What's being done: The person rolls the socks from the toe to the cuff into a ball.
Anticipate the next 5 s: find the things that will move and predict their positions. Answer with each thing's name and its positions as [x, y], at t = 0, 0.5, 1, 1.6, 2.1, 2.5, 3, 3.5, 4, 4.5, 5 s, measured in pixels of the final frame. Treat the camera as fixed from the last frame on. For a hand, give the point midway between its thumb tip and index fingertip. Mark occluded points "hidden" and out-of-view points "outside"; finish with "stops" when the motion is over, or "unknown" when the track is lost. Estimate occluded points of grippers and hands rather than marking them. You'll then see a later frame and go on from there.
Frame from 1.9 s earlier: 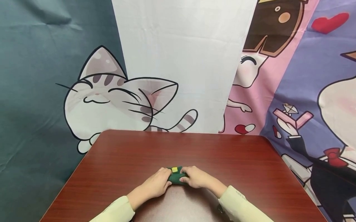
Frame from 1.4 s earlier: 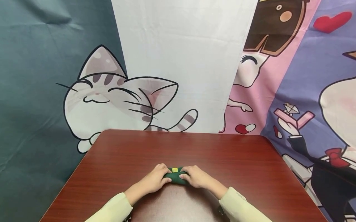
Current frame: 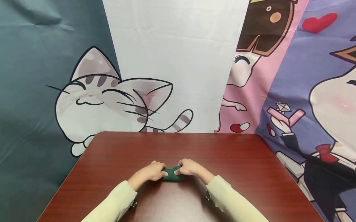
pair of dark green socks: [173, 174] [174, 175] [173, 173] [177, 163] [182, 156] [181, 161] [178, 168] [181, 172] [181, 174] [178, 169] [182, 169]
left hand: [166, 173] [167, 176] [167, 174] [171, 163] [177, 157] [179, 158] [178, 165] [181, 170] [182, 170] [176, 169] [177, 178]
right hand: [176, 173] [176, 175] [175, 174] [180, 166] [186, 159] [183, 163] [181, 176] [185, 172] [183, 170] [186, 161] [181, 159]

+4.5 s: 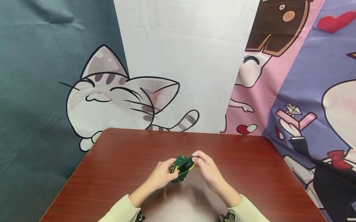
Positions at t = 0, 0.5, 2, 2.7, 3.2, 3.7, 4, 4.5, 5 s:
pair of dark green socks: [182, 168] [186, 169] [181, 159] [184, 164] [182, 160] [182, 151] [186, 147] [188, 143] [192, 151]
left hand: [180, 169] [181, 177] [178, 154] [182, 159] [180, 154] [179, 147] [182, 143] [184, 141] [187, 148]
right hand: [190, 162] [185, 159] [189, 157] [191, 163] [193, 163] [186, 171] [183, 168] [190, 161] [196, 147]

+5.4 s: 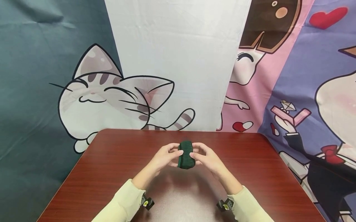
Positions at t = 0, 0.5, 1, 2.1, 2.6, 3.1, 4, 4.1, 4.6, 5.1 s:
pair of dark green socks: [186, 155] [186, 159] [186, 161] [185, 166] stops
left hand: [182, 150] [183, 156] [182, 158] [183, 163] [183, 163] [183, 164] [183, 165] [183, 164] [182, 164] [175, 161]
right hand: [190, 151] [190, 154] [188, 157] [188, 161] [188, 162] [187, 162] [188, 164] [188, 163] [189, 163] [194, 160]

